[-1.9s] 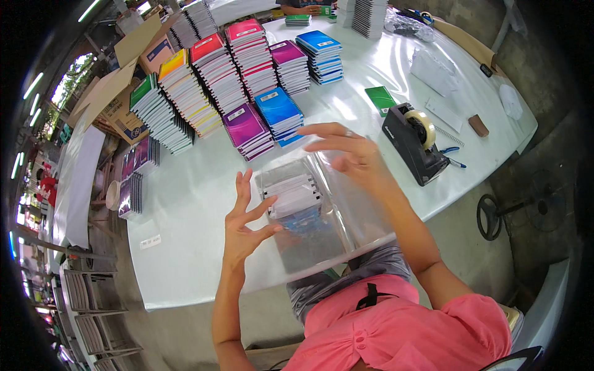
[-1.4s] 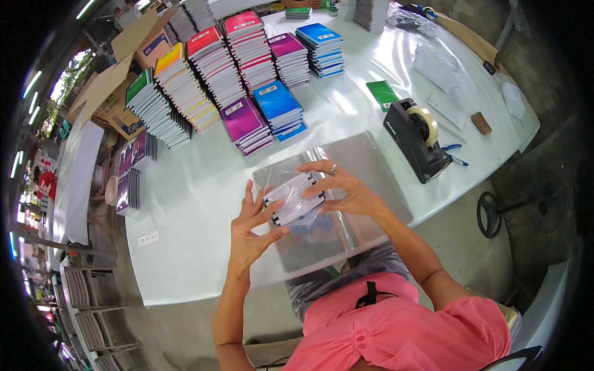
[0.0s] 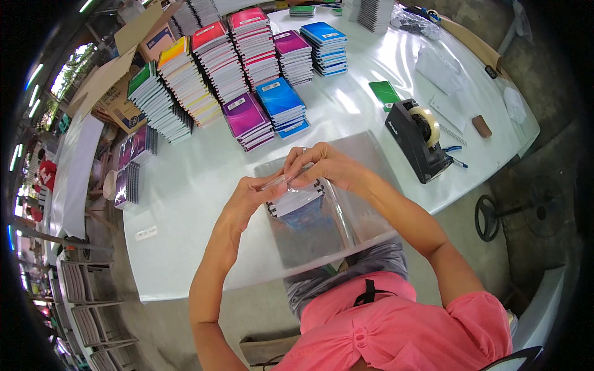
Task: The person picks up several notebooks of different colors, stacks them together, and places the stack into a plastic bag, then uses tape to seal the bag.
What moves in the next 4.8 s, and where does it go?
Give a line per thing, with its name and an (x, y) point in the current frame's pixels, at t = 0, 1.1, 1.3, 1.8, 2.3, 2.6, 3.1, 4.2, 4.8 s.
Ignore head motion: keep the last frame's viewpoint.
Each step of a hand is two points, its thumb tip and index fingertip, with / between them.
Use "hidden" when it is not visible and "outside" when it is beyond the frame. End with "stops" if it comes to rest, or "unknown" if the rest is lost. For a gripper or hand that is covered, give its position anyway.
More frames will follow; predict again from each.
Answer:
plastic-wrapped notebook pack with purple cover: (296, 201) (309, 198) (311, 202) (310, 203) (300, 204) stops
piece of clear tape: hidden hidden hidden (456, 165) (301, 198) (298, 215) hidden hidden hidden
piece of clear tape: hidden hidden hidden hidden hidden hidden hidden (459, 161) (305, 211)
left hand: (286, 190)/(287, 180) (285, 218)/(291, 184) (279, 218)/(287, 184) (279, 218)/(287, 185) (290, 215)/(292, 186) (293, 215)/(294, 186) (299, 205)/(299, 166) (288, 216)/(292, 164) (301, 216)/(294, 151)
right hand: (299, 187)/(291, 182) (444, 141)/(447, 141) (439, 149)/(438, 154) (446, 174)/(448, 174) (305, 197)/(310, 208) (302, 214)/(309, 225) (302, 216)/(317, 218) (443, 176)/(447, 178) (310, 211)/(318, 221)

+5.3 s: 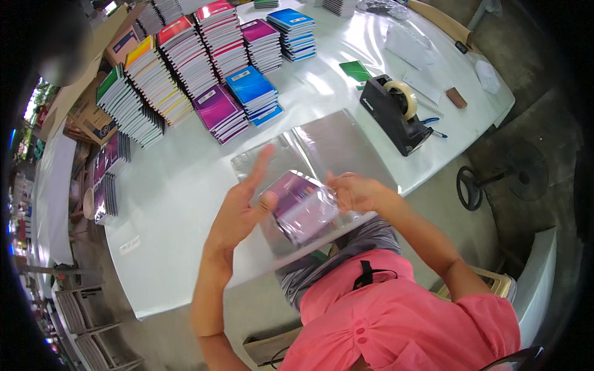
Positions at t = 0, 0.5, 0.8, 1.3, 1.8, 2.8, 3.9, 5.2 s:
plastic-wrapped notebook pack with purple cover: (301, 205) (193, 223) (115, 165) (94, 161) stops
stack of assorted-color spiral notebooks: hidden hidden hidden hidden hidden (262, 76) (213, 154) (208, 139)
left hand: (285, 198)/(275, 158) (181, 252)/(156, 251) (200, 247)/(168, 245) (209, 252)/(182, 239) (206, 255)/(181, 239) (239, 74)/(259, 71) (200, 156)/(203, 146) (183, 140)/(194, 131)
right hand: (322, 179)/(314, 193) (194, 208)/(203, 194) (114, 170)/(126, 161) (91, 154)/(99, 149) (134, 182)/(136, 180) (279, 75)/(276, 71) (269, 67)/(266, 65) (209, 18)/(208, 10)

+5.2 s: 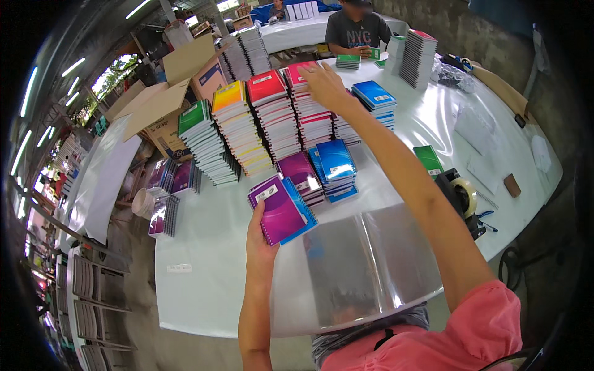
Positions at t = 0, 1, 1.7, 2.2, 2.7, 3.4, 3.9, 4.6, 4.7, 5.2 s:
stack of assorted-color spiral notebooks: (281, 210) (257, 182) (238, 190) (221, 200) (220, 205) (273, 216) (255, 227) (301, 238) (302, 239) (290, 235)
left hand: (258, 205)/(268, 198) (220, 175)/(247, 168) (212, 183)/(229, 176) (201, 198)/(208, 191) (199, 208)/(221, 197) (251, 214)/(261, 207) (233, 233)/(243, 225) (270, 238)/(284, 227) (270, 239)/(284, 229) (267, 241)/(277, 227)
right hand: (295, 86)/(294, 77) (259, 142)/(252, 136) (221, 104)/(211, 103) (189, 143)/(177, 143) (241, 218)/(230, 216) (317, 200)/(302, 190) (302, 194)/(297, 189) (312, 162)/(297, 162) (325, 123)/(314, 120) (374, 95)/(367, 96)

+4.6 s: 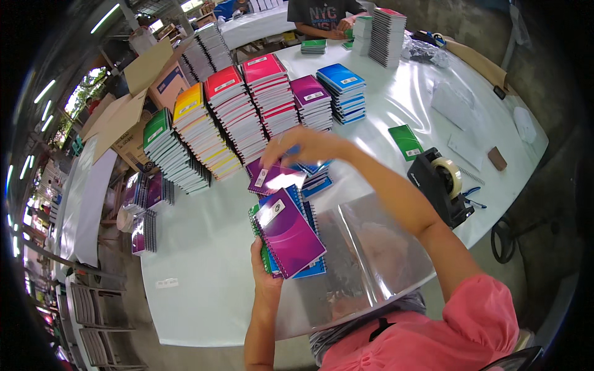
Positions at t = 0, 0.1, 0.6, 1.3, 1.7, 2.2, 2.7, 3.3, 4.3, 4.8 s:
stack of assorted-color spiral notebooks: (288, 233) (288, 233) (277, 229) (348, 248) (336, 265) (341, 273) (339, 276) (349, 262) (351, 245) (351, 245)
left hand: (255, 235)/(269, 222) (255, 237)/(269, 224) (252, 240)/(262, 223) (353, 293)/(301, 237) (354, 294)/(295, 244) (362, 302)/(307, 250) (337, 302)/(301, 264) (333, 265)/(314, 241) (320, 260)/(306, 242) (325, 264)/(312, 244)
right hand: (292, 152)/(275, 153) (304, 108)/(293, 106) (356, 75)/(350, 76) (363, 269)/(359, 221) (344, 291)/(348, 230) (349, 296)/(350, 242) (348, 300)/(344, 254) (359, 280)/(358, 232) (416, 234)/(427, 224) (423, 240)/(428, 236)

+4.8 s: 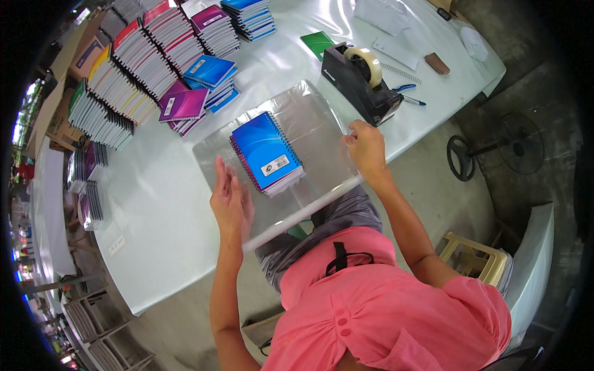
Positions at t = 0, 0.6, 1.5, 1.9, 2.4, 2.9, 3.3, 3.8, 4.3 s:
clear plastic wrapping sheet: (278, 162) (271, 159) (263, 166) (259, 167) (261, 163) (263, 160) (265, 159) (266, 159) (272, 159)
left hand: (236, 178)/(222, 161) (239, 139)/(225, 137) (239, 197)/(215, 169) (243, 213)/(227, 189) (278, 221)/(277, 192) (222, 152)/(208, 122) (241, 156)/(212, 140) (240, 164)/(265, 133) (245, 156)/(263, 141)
right hand: (346, 136)/(352, 132) (265, 178)/(268, 164) (278, 177)/(271, 173) (277, 178)/(272, 173) (244, 179)/(255, 172) (263, 174)/(269, 172) (258, 185)/(270, 178) (259, 173)/(266, 168) (297, 157)/(273, 151)

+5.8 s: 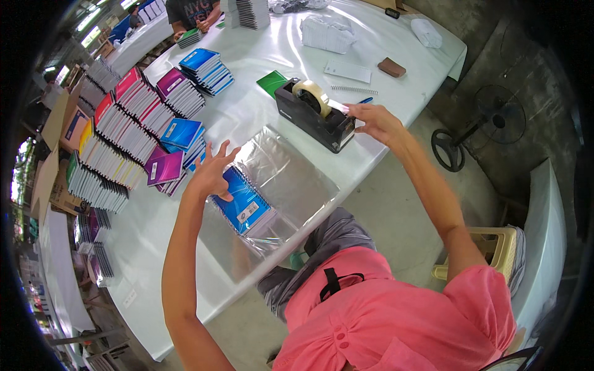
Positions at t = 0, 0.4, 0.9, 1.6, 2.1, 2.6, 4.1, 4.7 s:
stack of assorted-color spiral notebooks: (239, 200) (239, 200) (239, 200) (243, 201) (226, 208) (220, 212) stops
clear plastic wrapping sheet: (244, 205) (249, 204) (260, 205) (248, 204) (224, 203) (216, 207) stops
piece of clear tape: (342, 109) (366, 116) (235, 189) hidden hidden hidden hidden hidden
left hand: (224, 204)/(238, 150) (229, 201)/(238, 145) (239, 194)/(245, 144) (188, 160)/(183, 146) (235, 237)/(190, 209) (219, 239)/(186, 222) (221, 242)/(212, 218) (223, 237)/(206, 219)
right hand: (349, 112)/(347, 115) (380, 116)/(386, 112) (242, 207)/(249, 194) (242, 199)/(258, 177) (242, 223)/(230, 167) (245, 219)/(223, 174) (245, 239)/(223, 213) (238, 239)/(226, 205)

